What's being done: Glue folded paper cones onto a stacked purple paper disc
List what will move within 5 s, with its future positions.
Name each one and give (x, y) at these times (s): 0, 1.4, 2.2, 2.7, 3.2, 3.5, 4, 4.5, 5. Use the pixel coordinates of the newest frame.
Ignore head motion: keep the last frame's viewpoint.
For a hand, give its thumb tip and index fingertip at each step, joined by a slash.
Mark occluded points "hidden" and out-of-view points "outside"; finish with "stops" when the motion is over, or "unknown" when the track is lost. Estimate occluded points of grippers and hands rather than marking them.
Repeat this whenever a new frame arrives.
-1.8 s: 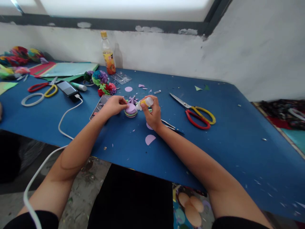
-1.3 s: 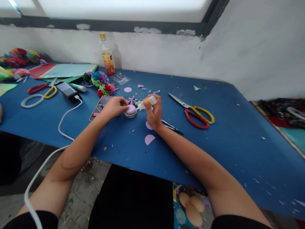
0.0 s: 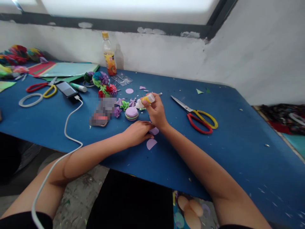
white glue bottle with yellow label: (147, 100) (145, 100) (147, 99) (147, 99) (142, 104) (143, 103) (143, 103) (142, 104) (146, 102)
purple paper circle: (154, 131) (156, 129) (154, 129) (154, 129) hidden hidden hidden hidden (127, 110)
left hand: (153, 136)/(155, 130) (151, 135)/(153, 135) (152, 135)/(151, 135) (151, 135)/(151, 135) (151, 136)/(150, 135) (150, 135)/(150, 136) (150, 135)/(150, 135) (148, 134)/(152, 134) (137, 104)/(143, 103)
right hand: (143, 101)/(146, 96) (142, 102)/(146, 96) (144, 103)/(149, 94) (143, 103)/(150, 94) (137, 106)/(140, 101) (138, 106)/(141, 100) (138, 105)/(141, 100) (137, 106)/(140, 100) (139, 104)/(143, 100)

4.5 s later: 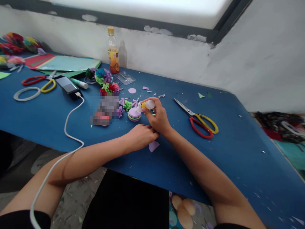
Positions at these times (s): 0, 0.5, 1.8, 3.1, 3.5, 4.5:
white glue bottle with yellow label: (147, 106) (151, 103) (153, 106) (161, 103) stops
left hand: (151, 136)/(154, 136) (145, 107)/(150, 105) (135, 115)/(137, 113) (136, 120)/(139, 113) (135, 119)/(140, 113) (138, 120)/(137, 111)
right hand: (142, 107)/(146, 102) (144, 105)/(148, 101) (148, 106)/(151, 102) (162, 98)/(162, 99) stops

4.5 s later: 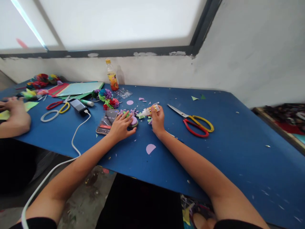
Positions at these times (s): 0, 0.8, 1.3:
white glue bottle with yellow label: (152, 111) (155, 110) (158, 111)
stacked purple paper disc: (133, 122) (134, 120) (135, 90)
left hand: (135, 128)/(134, 120) (136, 125)/(133, 111) (138, 94)/(131, 86)
right hand: (152, 106)/(153, 107) (157, 105)/(157, 107) (160, 107)/(160, 109)

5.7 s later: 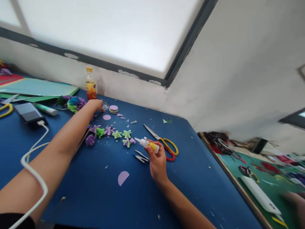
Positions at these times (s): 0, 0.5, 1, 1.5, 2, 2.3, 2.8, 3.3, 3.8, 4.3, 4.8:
white glue bottle with yellow label: (150, 146) (152, 145) (151, 145) (162, 142) (148, 147) (149, 146) (153, 146) (152, 146) (151, 147) (150, 147) (149, 146)
clear plastic stencil: (103, 107) (105, 107) (113, 89) (132, 158) (129, 168) stops
left hand: (105, 112)/(102, 108) (109, 107)/(101, 105) (109, 80)/(103, 82) (125, 175)/(123, 169) (122, 168)/(120, 168) (125, 154)/(124, 154) (131, 150)/(130, 151) (128, 148)/(128, 141) (129, 157)/(129, 154) (129, 152)/(130, 150) (125, 142)/(126, 144)
right hand: (149, 146)/(153, 143) (152, 143)/(156, 141) (153, 144)/(155, 141) (162, 140)/(166, 139) (147, 147)/(150, 142) (149, 145)/(152, 140) (154, 145)/(155, 140) (152, 145)/(154, 141) (152, 146)/(153, 141) (151, 146)/(152, 141) (149, 145)/(151, 140)

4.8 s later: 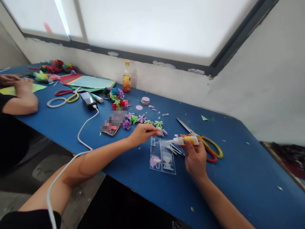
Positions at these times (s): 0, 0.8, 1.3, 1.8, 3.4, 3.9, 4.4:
white glue bottle with yellow label: (186, 141) (187, 141) (200, 140) (207, 140) (199, 145) (194, 145) (196, 148)
clear plastic stencil: (162, 156) (162, 156) (162, 159) (152, 167) (138, 100) (136, 102) (136, 102)
left hand: (160, 132)/(161, 134) (145, 111)/(148, 112) (157, 141)/(158, 142) (155, 152)/(160, 152) (141, 93)/(139, 93) unknown
right hand: (187, 138)/(188, 135) (190, 137)/(190, 134) (204, 138)/(202, 135) (215, 138)/(211, 135) (203, 140)/(199, 136) (205, 145)/(198, 139) (204, 144)/(197, 139)

